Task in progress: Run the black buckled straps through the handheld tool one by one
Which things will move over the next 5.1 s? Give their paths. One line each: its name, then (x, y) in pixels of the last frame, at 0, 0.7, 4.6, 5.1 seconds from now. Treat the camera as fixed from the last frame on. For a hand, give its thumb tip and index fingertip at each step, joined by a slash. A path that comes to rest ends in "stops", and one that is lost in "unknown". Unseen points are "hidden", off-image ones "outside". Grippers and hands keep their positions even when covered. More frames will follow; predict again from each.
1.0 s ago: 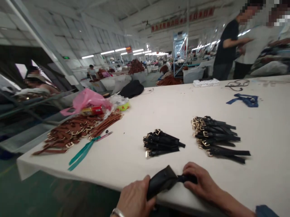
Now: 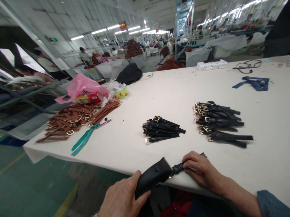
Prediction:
black handheld electric trimmer: (154, 176) (169, 169) hidden hidden
black strap with gold buckle: (186, 165) (191, 161) hidden hidden
black strap with gold buckle: (162, 138) (162, 138) (161, 139) (167, 149)
left hand: (145, 189)/(142, 183) (159, 182)/(156, 173) unknown
right hand: (187, 169)/(185, 171) (191, 168)/(188, 165) (166, 143)/(159, 142) (165, 152)/(161, 149)

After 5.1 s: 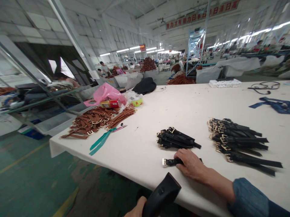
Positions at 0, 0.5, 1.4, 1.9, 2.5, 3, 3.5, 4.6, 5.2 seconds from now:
black handheld electric trimmer: hidden (169, 184) (165, 179) (177, 174) (178, 177) (172, 184) (166, 167) (169, 177) (162, 181)
black strap with gold buckle: (181, 162) (197, 174) (196, 173) (199, 172) (199, 172) (199, 174) (195, 173) (197, 173) (198, 178)
right hand: (180, 164)/(176, 160) (191, 179)/(186, 174) (197, 179)/(192, 174) (198, 179)/(190, 174) (198, 178)/(190, 174) (197, 179)/(189, 174) (198, 179)/(190, 175) (193, 176)/(189, 174) (197, 183)/(195, 185)

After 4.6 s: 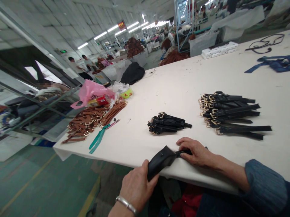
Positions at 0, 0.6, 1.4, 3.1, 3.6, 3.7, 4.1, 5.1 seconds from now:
black handheld electric trimmer: (161, 161) (154, 166) (161, 167) hidden hidden hidden hidden (161, 164)
black strap with gold buckle: (188, 152) (188, 157) (192, 155) hidden hidden hidden (191, 152) (192, 157)
left hand: (155, 173)/(150, 169) (148, 179)/(143, 175) (153, 180)/(149, 172) unknown
right hand: (184, 155)/(180, 154) (187, 161)/(185, 163) (181, 159)/(181, 161) unknown

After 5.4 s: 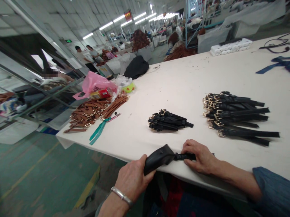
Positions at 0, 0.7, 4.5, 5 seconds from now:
black handheld electric trimmer: (159, 159) (165, 168) hidden hidden
left hand: (152, 170)/(147, 166) (157, 180)/(153, 175) unknown
right hand: (189, 160)/(183, 157) (189, 162)/(181, 151) (166, 136)/(163, 130) (167, 138)/(163, 135)

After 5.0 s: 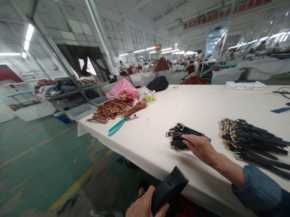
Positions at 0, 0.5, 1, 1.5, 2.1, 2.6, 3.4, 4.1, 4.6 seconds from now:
black handheld electric trimmer: hidden (171, 183) (180, 167) (180, 166) (178, 168) (177, 168) (179, 166) (174, 165) (172, 159)
black strap with gold buckle: (187, 143) (203, 168) (208, 167) (208, 168) (207, 168) (207, 169) (209, 170) (208, 169) (205, 169)
right hand: (186, 144)/(181, 141) (201, 172)/(197, 168) (200, 171)/(196, 167) (202, 170)/(201, 172) (205, 175)/(199, 167) (212, 176)/(204, 168) (210, 174)/(204, 170) (211, 174)/(206, 169) (211, 173)/(207, 169)

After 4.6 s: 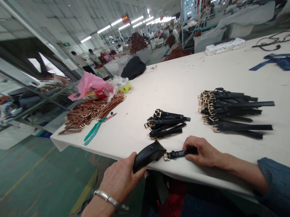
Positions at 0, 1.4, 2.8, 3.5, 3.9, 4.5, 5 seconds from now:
black handheld electric trimmer: (149, 155) (152, 157) (168, 154) (162, 153) (152, 161) (155, 155) (153, 170)
black strap with gold buckle: (184, 153) (186, 152) (192, 151) (190, 152) (187, 153) (185, 154) (188, 158)
left hand: (144, 168)/(137, 165) (147, 168)/(140, 166) (162, 167)/(155, 162) (157, 165)/(149, 162) (147, 174)/(140, 170) (151, 167)/(143, 166) (146, 184)/(141, 181)
right hand: (190, 155)/(186, 153) (190, 156)/(187, 154) (193, 156)/(183, 145) (194, 156)/(185, 150) (194, 156)/(185, 151) (185, 156)/(181, 154) (188, 160)/(187, 162)

